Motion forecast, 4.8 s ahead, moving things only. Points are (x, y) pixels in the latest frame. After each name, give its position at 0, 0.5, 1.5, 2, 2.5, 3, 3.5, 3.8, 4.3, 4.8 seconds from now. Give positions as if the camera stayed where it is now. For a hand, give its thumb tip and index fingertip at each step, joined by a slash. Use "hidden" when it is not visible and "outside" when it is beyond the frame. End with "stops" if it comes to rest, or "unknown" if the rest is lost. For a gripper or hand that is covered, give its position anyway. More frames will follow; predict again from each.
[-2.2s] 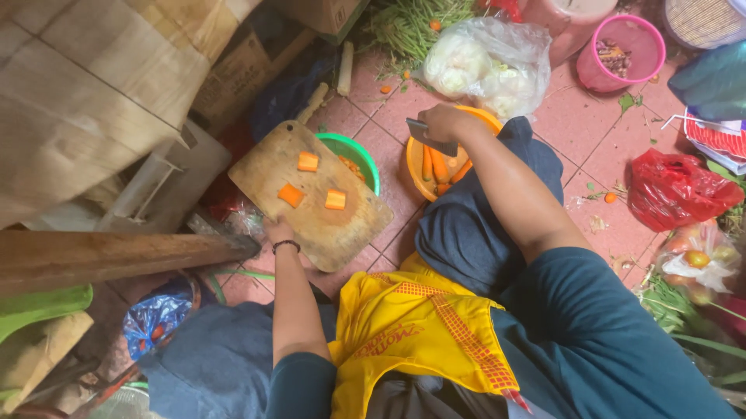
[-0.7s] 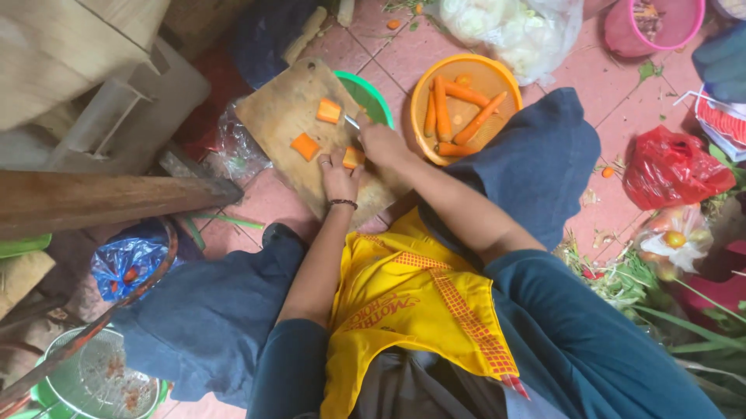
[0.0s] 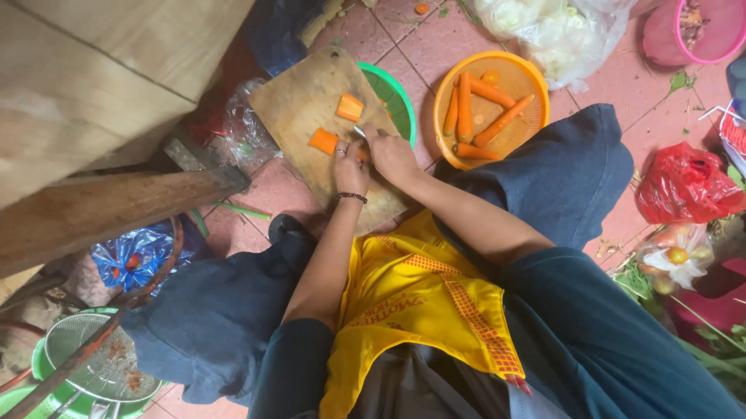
steel cleaver: (362, 135) (364, 126) (359, 143) (364, 134) (353, 149) (386, 120) (380, 132) (367, 137) (363, 142) (372, 134)
left hand: (362, 164)/(362, 141) (363, 160)/(359, 144) (358, 155)/(355, 152) (358, 156)/(353, 149) (355, 155)/(351, 150) (348, 158)/(357, 135) (370, 161)/(360, 140) (366, 164)/(362, 143) (364, 165)/(361, 143) (370, 168)/(360, 148)
right hand: (373, 144)/(371, 131) (369, 142)/(371, 127) (365, 154)/(367, 141) (366, 148)/(371, 133) (366, 154)/(361, 144) (387, 132)/(395, 111) (384, 144)/(389, 128) (373, 150)/(377, 137) (375, 153)/(369, 135) (375, 146)/(380, 125)

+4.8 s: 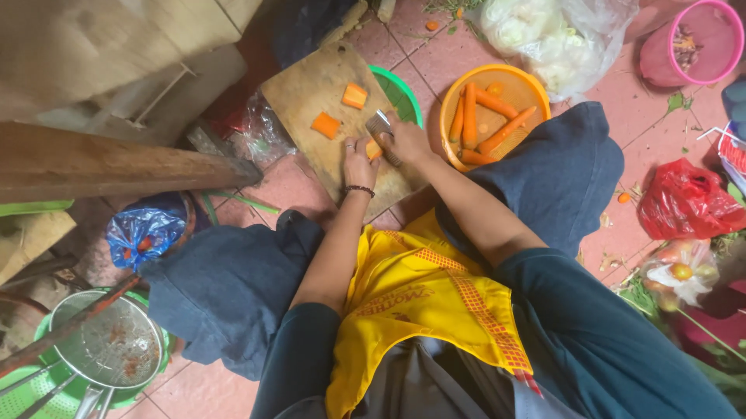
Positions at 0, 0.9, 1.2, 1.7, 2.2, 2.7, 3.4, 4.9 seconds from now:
steel cleaver: (381, 125) (372, 131) (366, 137) (376, 132) (407, 119) (413, 113) (394, 127) (359, 134)
carrot chunk: (373, 149) (367, 148) (367, 149) (367, 151) (369, 147) (381, 136) hidden hidden
carrot chunk: (356, 95) (356, 95) (356, 95) (356, 95) (356, 95) (356, 95) (351, 124) (353, 151)
left hand: (377, 159)/(369, 138) (371, 160)/(363, 141) (370, 159)/(365, 142) (372, 161)/(363, 144) (374, 169)/(351, 131) (389, 156)/(371, 119) (344, 134)/(339, 121) (358, 152)/(352, 145)
right hand: (383, 135)/(389, 116) (375, 143)/(379, 125) (375, 144)/(378, 137) (374, 142)/(381, 123) (411, 126)/(416, 116) (413, 121)/(424, 110) (399, 137)/(403, 122) (366, 146)/(368, 133)

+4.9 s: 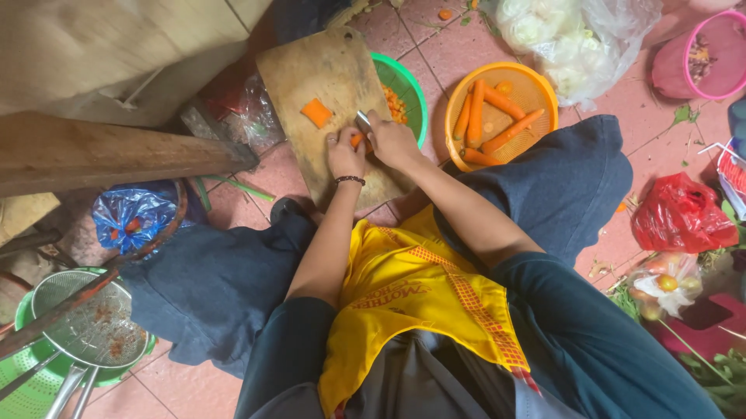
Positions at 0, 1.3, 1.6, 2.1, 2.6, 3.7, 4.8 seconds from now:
steel cleaver: (365, 122) (359, 129) (368, 123) (356, 134) (367, 122) (376, 129) (386, 127)
carrot chunk: (358, 141) hidden (362, 145) (362, 143) (361, 142) (371, 149) (383, 141)
left hand: (361, 140)/(355, 133) (360, 142)/(357, 135) (361, 146)/(354, 138) (359, 145)/(354, 137) (361, 146)/(355, 136) (372, 152)/(367, 135) (377, 151)/(377, 133)
right hand: (370, 136)/(375, 122) (370, 140)/(368, 129) (370, 134)/(376, 117) (371, 142)/(366, 130) (369, 134)/(375, 116) (390, 142)/(388, 129) (399, 141)/(399, 130)

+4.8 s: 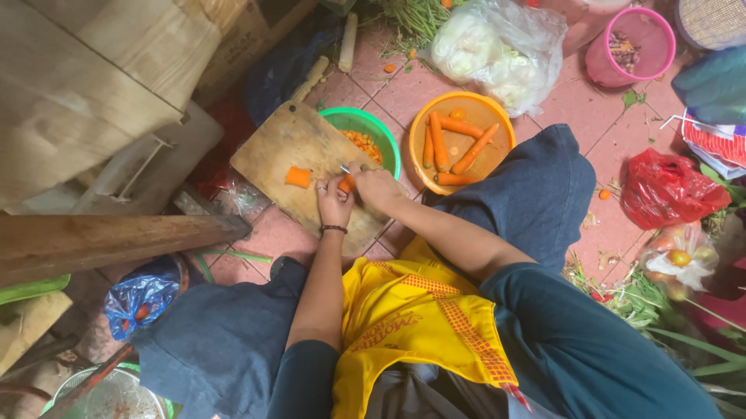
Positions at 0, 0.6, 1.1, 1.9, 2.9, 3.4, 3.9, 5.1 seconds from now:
right hand: (362, 180)/(359, 171) (362, 182)/(358, 172) (361, 181)/(359, 173) (360, 182)/(358, 173) (358, 185)/(358, 174) (357, 185)/(358, 174) (357, 183)/(357, 172) (352, 182)/(342, 168)

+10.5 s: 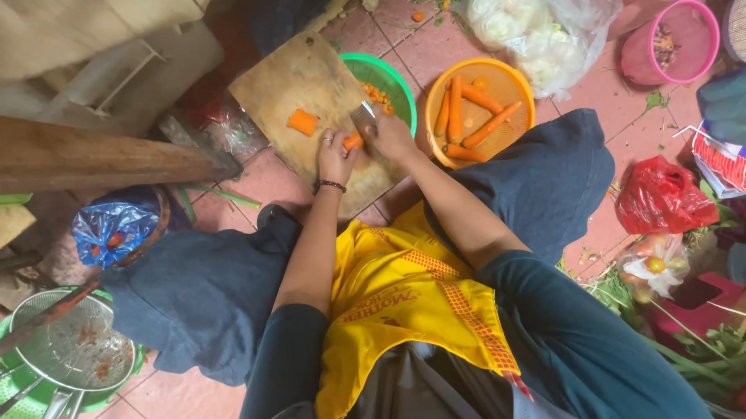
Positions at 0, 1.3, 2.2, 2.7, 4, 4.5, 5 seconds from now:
steel cleaver: (365, 118) (351, 122) (351, 131) (359, 125) (351, 132) (356, 130) (345, 144)
carrot chunk: (352, 141) (349, 143) (350, 151) (351, 147) hidden (352, 149) (369, 133)
left hand: (354, 149)/(350, 137) (350, 149)/(350, 140) (355, 151)/(352, 147) (353, 151)/(348, 145) (354, 151)/(348, 147) (354, 152)/(349, 147) (323, 138)/(302, 115)
right hand: (367, 132)/(373, 112) (361, 132)/(359, 119) (358, 143)/(362, 129) (358, 139)/(366, 122) (357, 143)/(361, 131) (356, 137)/(364, 122) (354, 159)/(353, 137)

